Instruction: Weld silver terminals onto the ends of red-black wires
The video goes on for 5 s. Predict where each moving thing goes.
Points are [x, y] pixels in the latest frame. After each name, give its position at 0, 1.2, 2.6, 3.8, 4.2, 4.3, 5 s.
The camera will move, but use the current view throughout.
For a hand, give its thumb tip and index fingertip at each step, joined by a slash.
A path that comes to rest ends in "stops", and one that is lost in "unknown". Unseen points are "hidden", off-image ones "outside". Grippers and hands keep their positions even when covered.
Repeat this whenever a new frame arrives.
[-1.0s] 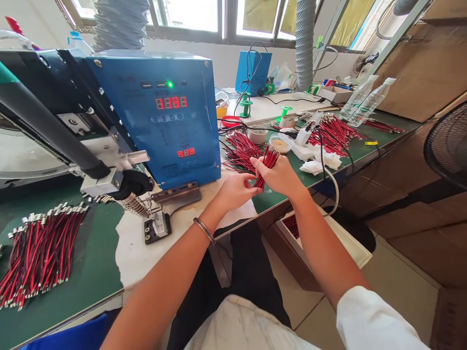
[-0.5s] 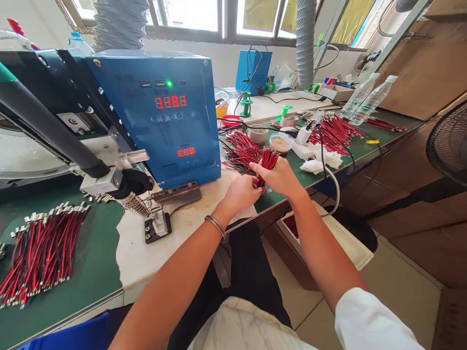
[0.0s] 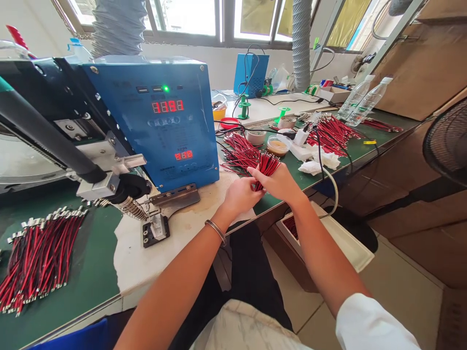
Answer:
bundle of red-black wires: [265, 170] [287, 169] [296, 183] [267, 171] [265, 168] [265, 168] [260, 170]
left hand: [264, 189]/[262, 193] [270, 190]/[270, 189] [261, 190]/[257, 190] [282, 187]/[263, 159] [286, 162]/[269, 177] [285, 159]/[274, 171] [286, 144]/[262, 181]
right hand: [250, 168]/[258, 179] [275, 148]/[273, 173] [278, 160]/[267, 187] [250, 172]/[255, 177] unknown

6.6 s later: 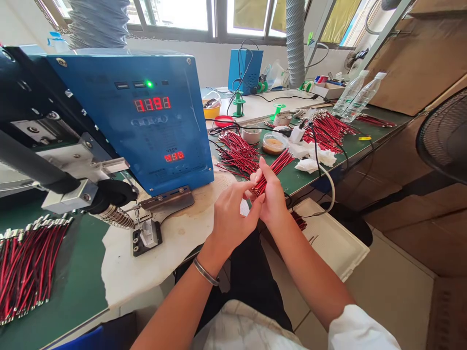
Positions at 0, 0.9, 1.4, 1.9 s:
bundle of red-black wires: [270, 173] [270, 214] [262, 168] [272, 171]
right hand: [260, 148]/[259, 181] [257, 181]/[273, 206] [253, 187]/[265, 167] [267, 150]/[256, 185]

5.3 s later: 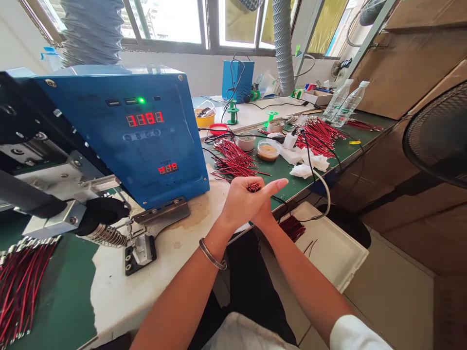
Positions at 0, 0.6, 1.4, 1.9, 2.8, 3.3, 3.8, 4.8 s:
bundle of red-black wires: [254, 188] [248, 209] [243, 200] [246, 189] [258, 178] [252, 183] [259, 177] [291, 168]
left hand: [293, 176]/[260, 203] [249, 190]/[246, 222] [258, 202]/[249, 190] [234, 199]/[235, 201] [248, 210]/[239, 197] [255, 193]/[244, 176] [261, 185]/[259, 178] [244, 193]/[248, 193]

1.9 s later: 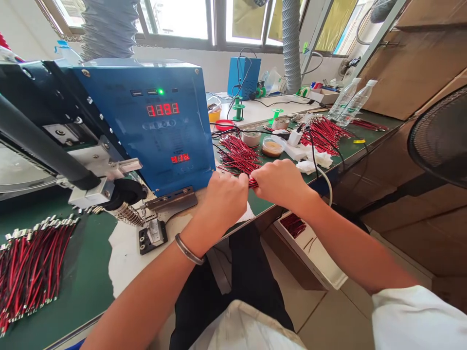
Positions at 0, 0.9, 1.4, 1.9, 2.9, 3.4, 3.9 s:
bundle of red-black wires: [252, 181] [264, 171] [258, 175] [264, 170] [296, 158] [271, 169] [278, 167]
left hand: [241, 189]/[240, 192] [253, 201]/[244, 189] [260, 184]/[249, 168] [266, 176]/[265, 170] [251, 182]/[255, 182] [257, 186]/[259, 181] [261, 194]/[256, 176]
right hand: [259, 183]/[258, 184] [250, 169]/[262, 181] [247, 178]/[258, 188] [251, 184]/[256, 190] [276, 143]/[278, 165] [259, 151]/[267, 171] [265, 145]/[265, 170]

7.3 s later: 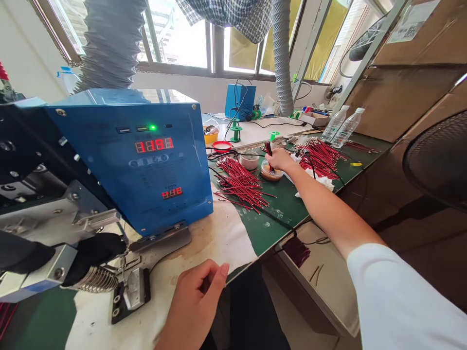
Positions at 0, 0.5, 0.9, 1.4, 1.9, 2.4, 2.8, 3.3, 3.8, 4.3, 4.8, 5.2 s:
bundle of red-black wires: [270, 156] [266, 158] [279, 150] [288, 158] [284, 156] [272, 160] [306, 148] [291, 148] [212, 246] [196, 248] [196, 260] [194, 267]
left hand: [228, 261]/[213, 295] [228, 262]/[213, 296] [229, 262]/[213, 294] [228, 265]/[212, 296] [228, 267]/[211, 298] [228, 265]/[211, 296] [229, 268]/[213, 300] [228, 271]/[213, 305] outside outside outside outside
right hand: [264, 160]/[267, 156] [261, 160]/[263, 155] [269, 155]/[273, 151] [281, 158]/[287, 158] [276, 158]/[281, 155] [267, 161]/[270, 155] [305, 135]/[290, 149] [295, 134]/[286, 145] [190, 235]/[198, 255] [169, 242]/[178, 260] [189, 257]/[189, 258] [208, 262]/[207, 272]

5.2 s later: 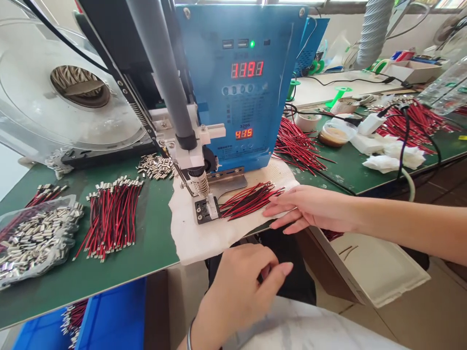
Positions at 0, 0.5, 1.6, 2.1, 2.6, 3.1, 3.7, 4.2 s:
left hand: [283, 263]/[272, 281] [201, 234]/[197, 252] [188, 223]/[188, 248] [194, 224]/[194, 248] [195, 224]/[194, 248] [195, 225]/[195, 250] [199, 228]/[198, 251] [198, 229]/[197, 252]
right hand: [266, 200]/[264, 208] [265, 217]/[264, 216] [251, 210]/[258, 212] [250, 211]/[253, 212] [249, 208]/[253, 210] [245, 200]/[246, 204] [246, 199]/[239, 203] [245, 197]/[244, 200]

